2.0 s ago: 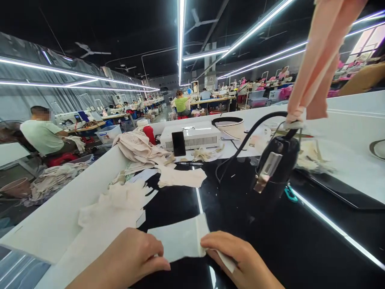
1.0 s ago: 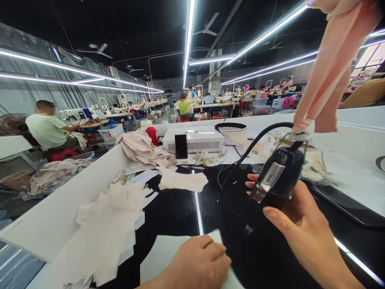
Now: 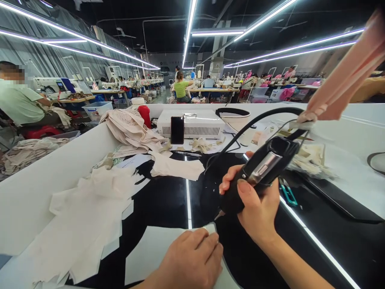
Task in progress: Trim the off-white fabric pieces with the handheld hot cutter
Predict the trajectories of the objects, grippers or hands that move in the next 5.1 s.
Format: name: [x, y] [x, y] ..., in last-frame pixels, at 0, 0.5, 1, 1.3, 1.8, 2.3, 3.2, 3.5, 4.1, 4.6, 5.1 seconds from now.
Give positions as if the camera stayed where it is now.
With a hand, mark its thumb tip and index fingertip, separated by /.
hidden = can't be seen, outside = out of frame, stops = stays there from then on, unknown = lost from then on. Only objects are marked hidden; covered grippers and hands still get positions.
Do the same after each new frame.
black handheld hot cutter: [259, 173] [262, 175] [262, 176] [259, 176] [260, 177] [261, 175] [263, 177] [261, 177] [255, 179] [268, 176] [331, 208]
off-white fabric piece: [168, 253] [166, 252] [164, 252] [164, 253] [164, 253] [162, 253] [163, 253] [162, 254] [162, 253] [163, 252] [175, 249]
left hand: [220, 254]/[221, 245] [220, 253]/[221, 246] [217, 253]/[219, 243] [218, 252]/[219, 240] [220, 256]/[217, 238] [218, 257]/[216, 237] [216, 256]/[216, 237] [217, 256]/[216, 238] [218, 254]/[216, 238] [219, 257]/[218, 239] [208, 247]/[211, 225]
right hand: [234, 175]/[244, 160] [237, 180]/[245, 160] [236, 183]/[243, 162] [236, 183]/[242, 165] [234, 183]/[241, 170] [232, 180]/[243, 165] [233, 182]/[244, 167] [231, 179]/[242, 165] [223, 183]/[238, 170] [236, 180]/[247, 163] [287, 213]/[291, 185]

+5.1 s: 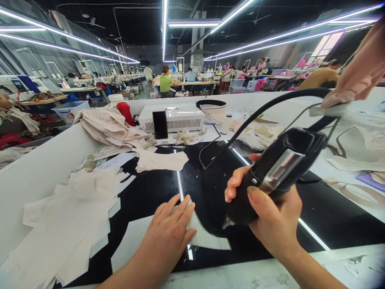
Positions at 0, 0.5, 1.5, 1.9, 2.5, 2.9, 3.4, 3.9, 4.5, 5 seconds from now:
black handheld hot cutter: [277, 173] [296, 186] [315, 193] [308, 197] [291, 210] [284, 193] [286, 198] [293, 193] [281, 197] [290, 198]
left hand: [195, 228]/[196, 208] [233, 276]/[221, 244] [228, 271]/[219, 244] [226, 271]/[219, 244] [218, 265]/[211, 249] [224, 271]/[216, 255] [223, 268]/[215, 254] [223, 264]/[217, 254] [219, 260]/[213, 252] [217, 258]/[212, 254]
right hand: [244, 182]/[249, 160] [259, 199]/[263, 172] [272, 204]/[270, 174] [266, 206]/[266, 179] [273, 213]/[272, 183] [256, 201]/[260, 173] [262, 201]/[265, 173] [257, 198]/[264, 174] [248, 207]/[252, 180] [255, 205]/[259, 179]

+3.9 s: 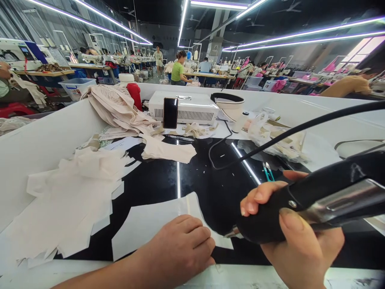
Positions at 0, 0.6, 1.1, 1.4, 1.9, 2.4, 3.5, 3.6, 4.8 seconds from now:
black handheld hot cutter: [325, 202] [312, 204] [321, 207] [323, 188] [289, 178] [281, 184] [266, 194] [269, 198] hidden
off-white fabric piece: [165, 223] [165, 221] [165, 219] [194, 213] [183, 242] [173, 243] [171, 249] [171, 252] [191, 217]
left hand: [220, 256]/[213, 246] [216, 252]/[210, 243] [215, 249]/[209, 245] [198, 218]/[199, 223] [186, 218]/[187, 226] [193, 252]/[202, 228] [195, 255]/[205, 230] [194, 257]/[206, 230] [193, 227]/[186, 229]
right hand: [280, 201]/[288, 177] [270, 209]/[274, 182] [277, 208]/[281, 182] [278, 190]/[286, 170] [253, 181]/[258, 172] [243, 185]/[257, 183] [227, 202]/[239, 200] [229, 202]/[241, 200] unknown

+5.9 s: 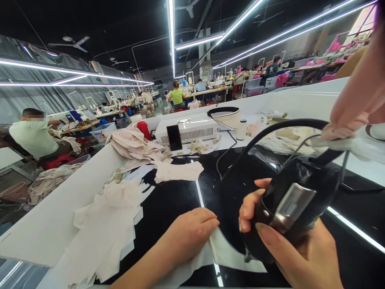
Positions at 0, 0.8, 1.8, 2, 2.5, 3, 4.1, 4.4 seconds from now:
black handheld hot cutter: [292, 209] [311, 217] [257, 170] [256, 169] [263, 177] [272, 178] [264, 187] [296, 191]
off-white fabric piece: [205, 255] [204, 258] [210, 266] [210, 265] [208, 263] [208, 263] [207, 268] [208, 264]
left hand: [212, 227]/[219, 225] [207, 233]/[215, 228] [212, 238]/[221, 235] [212, 239]/[221, 235] [210, 240]/[220, 236] [221, 246]/[226, 239] [221, 252]/[225, 250] [220, 254]/[225, 250]
right hand: [248, 216]/[258, 192] [260, 218]/[266, 193] [221, 177]/[231, 165] [222, 176]/[232, 164] [225, 182]/[236, 167] [238, 184]/[247, 166] [229, 192]/[241, 178] [254, 199]/[261, 178]

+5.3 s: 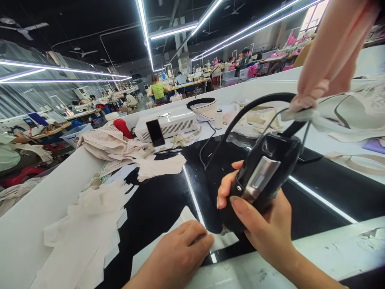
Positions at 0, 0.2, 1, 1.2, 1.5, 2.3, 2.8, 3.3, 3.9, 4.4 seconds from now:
black handheld hot cutter: [262, 179] [258, 180] [243, 178] [240, 178] [237, 179] [233, 135] stops
off-white fabric piece: [180, 237] [183, 238] [184, 239] [184, 240] [183, 240] [198, 228] [172, 198] [164, 167] stops
left hand: [207, 244]/[214, 243] [210, 246]/[218, 245] [208, 244]/[220, 245] [208, 243]/[221, 243] [222, 249]/[219, 243] [198, 211]/[197, 216] [160, 166]/[160, 163] [150, 154]/[149, 155] [155, 165]/[152, 164] [117, 189]/[112, 189]
right hand: [221, 189]/[236, 174] [218, 190]/[234, 177] [213, 187]/[226, 176] [209, 187]/[222, 177] [213, 183]/[220, 168] unknown

